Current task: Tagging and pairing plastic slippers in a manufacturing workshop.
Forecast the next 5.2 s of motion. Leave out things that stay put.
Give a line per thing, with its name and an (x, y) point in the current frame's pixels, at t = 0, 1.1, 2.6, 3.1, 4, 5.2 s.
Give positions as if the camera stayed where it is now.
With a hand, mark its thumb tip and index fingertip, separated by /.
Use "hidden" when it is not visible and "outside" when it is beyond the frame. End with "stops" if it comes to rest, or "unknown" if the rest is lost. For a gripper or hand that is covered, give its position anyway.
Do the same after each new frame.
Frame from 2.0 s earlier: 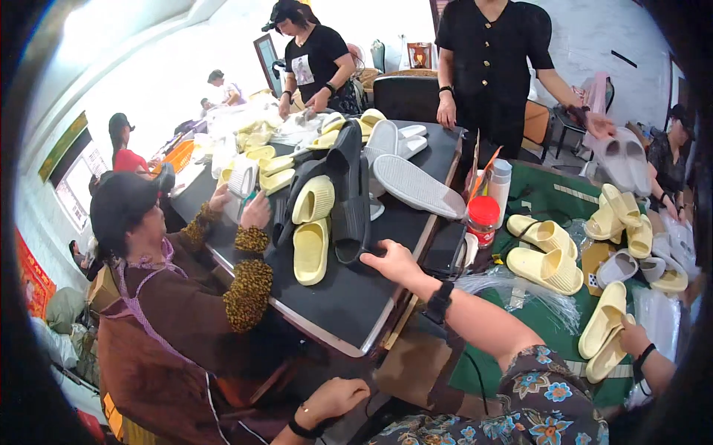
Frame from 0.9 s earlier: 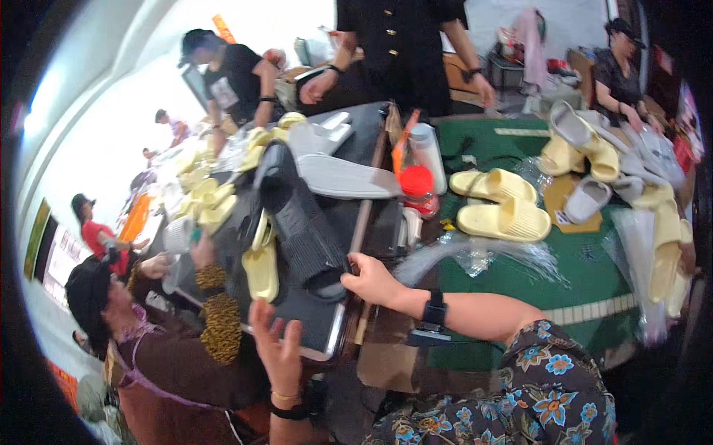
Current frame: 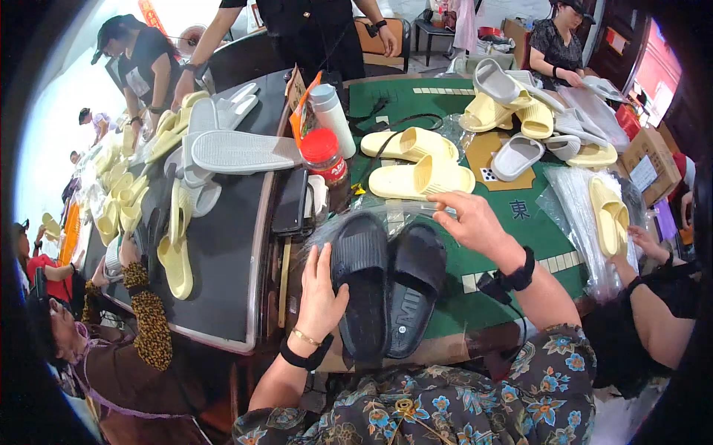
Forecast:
clear plastic loop tie: (421, 205) (418, 260) (408, 293) (400, 347) (400, 340) (399, 277)
left hand: (339, 288)/(324, 245) (362, 294)/(354, 271) (368, 303)/(375, 291) (369, 344)/(380, 333) (373, 357)/(368, 359) (366, 295)/(370, 276)
right hand: (442, 227)/(434, 210) (445, 255)/(442, 252) (440, 287)/(442, 285) (425, 329)/(428, 327) (422, 321)/(428, 320) (434, 290)/(428, 271)

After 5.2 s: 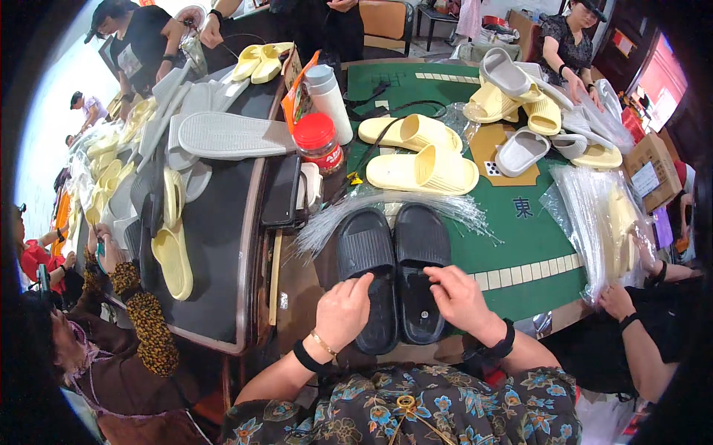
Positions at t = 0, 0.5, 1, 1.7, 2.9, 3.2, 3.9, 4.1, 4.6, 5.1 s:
black slipper: (369, 274) (371, 296) (371, 301) stops
black slipper with size sticker: (423, 269) (422, 293) (424, 299) stops
clear plastic loop tie: (398, 276) (396, 290) (372, 259) (348, 243) (364, 251) (360, 250) (352, 250) (362, 245) (399, 247) (390, 240)
left hand: (362, 293)/(367, 274) (368, 315)/(353, 272) (358, 293)/(356, 265) (355, 279)/(344, 249) (357, 248)/(355, 244) (352, 247)/(351, 243) (353, 247)/(351, 242) (356, 246)/(353, 240) (369, 241)/(365, 239) (387, 249)/(386, 244)
right hand: (433, 290)/(428, 270) (427, 300)/(434, 263) (386, 261)/(387, 249) (350, 237)/(354, 235) outside (590, 312)/(567, 273) (528, 207)/(494, 179) (445, 233)/(453, 218) (448, 231)/(453, 232) (395, 232)/(399, 232)

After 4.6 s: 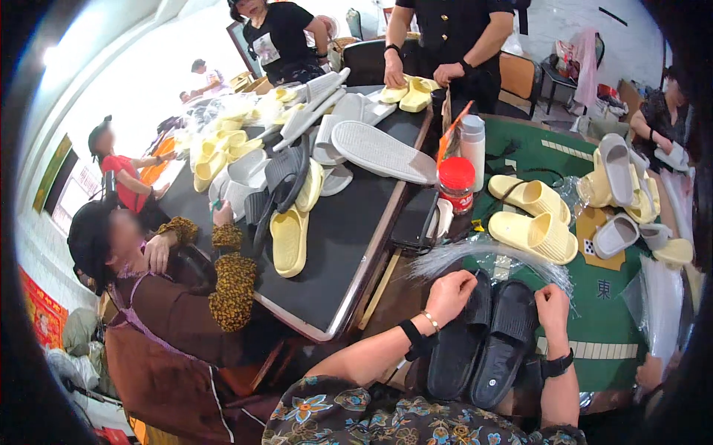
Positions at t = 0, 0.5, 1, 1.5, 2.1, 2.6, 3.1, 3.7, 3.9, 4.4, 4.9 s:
clear plastic loop tie: (496, 295) (493, 286) (494, 288) (491, 287) (487, 285) (485, 290) (488, 289) (487, 290) (490, 290) (489, 315) hidden
left hand: (474, 282)/(471, 279) (487, 293)/(487, 288) (486, 292)/(486, 288) (485, 292)/(485, 287) (482, 288)/(481, 284) (482, 292)/(480, 286) (484, 291)/(484, 285) (485, 295)/(482, 291) (488, 296)/(485, 292) (461, 302)/(463, 277) (426, 322)/(428, 295)
right hand: (538, 293)/(542, 295) (499, 279)/(502, 281) (500, 283)/(502, 284) (497, 285)/(498, 287) (491, 287)/(492, 285) (488, 293)/(490, 291) (492, 289)/(493, 289) (490, 292)/(491, 291) (493, 292)/(494, 291) (515, 396)/(514, 391) (506, 428)/(504, 424)

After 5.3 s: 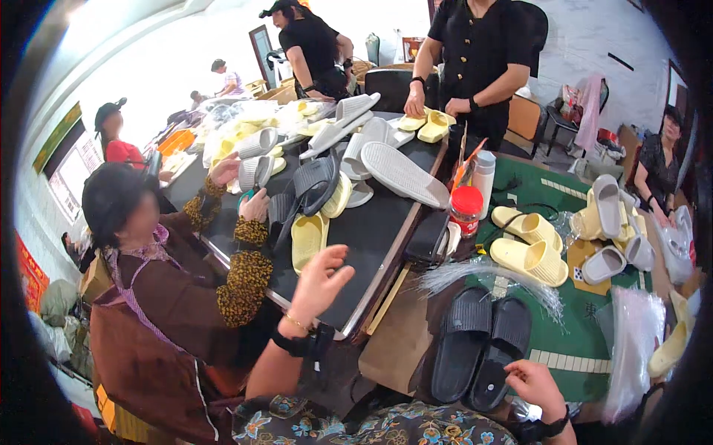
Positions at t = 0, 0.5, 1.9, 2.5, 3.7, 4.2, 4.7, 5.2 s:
black slipper: (461, 343) (461, 343) (591, 313) (589, 325) stops
black slipper with size sticker: (500, 352) (503, 345) (614, 343) stops
black slipper: (316, 181) (306, 185) (509, 259) (515, 331) (455, 353) (458, 339) (454, 345) (448, 341)
black slipper with size sticker: (282, 214) (279, 206) (461, 326) (514, 359) (501, 344) (500, 346) (498, 349) (494, 348)
left hand: (347, 272)/(339, 251) (300, 226)/(289, 205) (420, 304)/(440, 272) (460, 361)/(476, 343) (430, 323)/(428, 305) (449, 333)/(435, 303) (436, 344)/(449, 307) (409, 320)/(416, 301)
right hand: (508, 382)/(507, 373) (476, 364)/(497, 357) (572, 323)/(569, 331) (563, 325)/(559, 323) (520, 344)/(526, 342) (519, 352)/(526, 353) (518, 359)/(523, 358) outside

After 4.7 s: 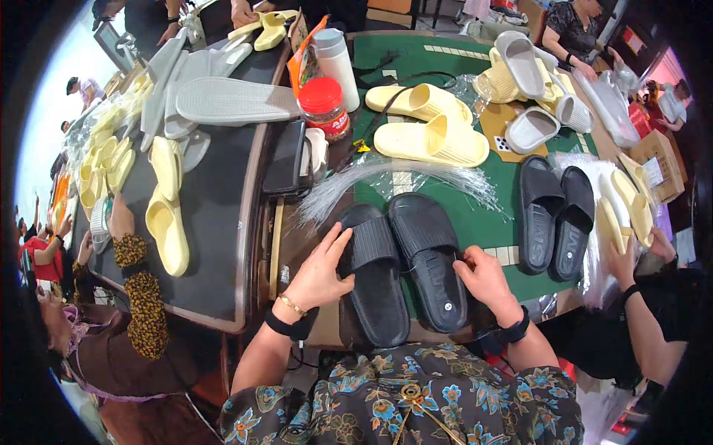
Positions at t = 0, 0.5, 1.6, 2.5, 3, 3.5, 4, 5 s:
clear plastic loop tie: hidden hidden hidden hidden hidden (407, 164) (424, 129) (391, 266)
left hand: (352, 279)/(349, 231) (307, 264)/(306, 239) (328, 267)/(330, 250) (340, 285)/(325, 242) (344, 281)/(355, 246) (333, 272)/(333, 266) (338, 267)/(335, 249) (361, 264)/(373, 263)
right hand: (460, 264)/(467, 260) (476, 394)/(479, 400) (453, 383)/(458, 375) (482, 292)/(481, 277) (441, 258)/(448, 229) (421, 151)/(423, 148) (456, 103)/(454, 104) (420, 263)/(421, 258)

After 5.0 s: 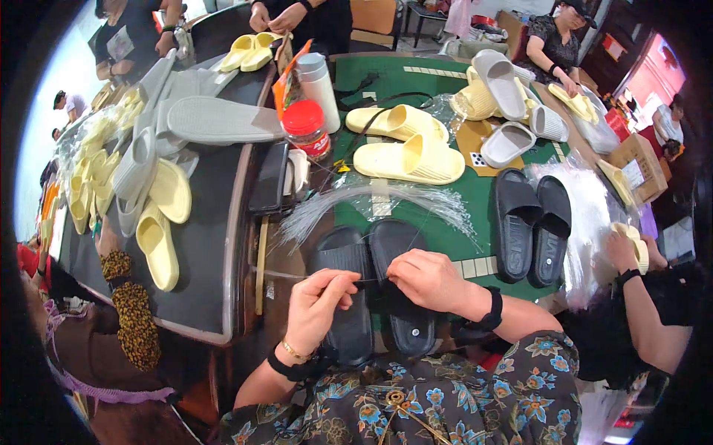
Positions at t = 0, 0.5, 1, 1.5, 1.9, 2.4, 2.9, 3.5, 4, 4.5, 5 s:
clear plastic loop tie: (371, 279) (315, 278) (377, 338) (379, 361) (384, 357) (369, 293) (365, 262) (361, 264) (380, 249) (385, 253) (384, 257)
left hand: (342, 278)/(354, 277) (288, 275)/(301, 274) (345, 319)/(350, 332) (358, 359)/(345, 366) (359, 348)/(345, 356) (339, 297)/(326, 306) (315, 242)/(310, 244) (322, 229)/(319, 231) (377, 226)/(372, 225) (382, 226)/(379, 225) (384, 226)/(385, 224)
right hand: (399, 276)/(399, 272) (458, 210)/(457, 196) (403, 330)/(406, 324) (405, 358)/(413, 355) (410, 353)/(417, 350) (398, 300)/(395, 289) (418, 258)/(416, 254) (404, 298)/(404, 290) (399, 300)/(393, 280) stops

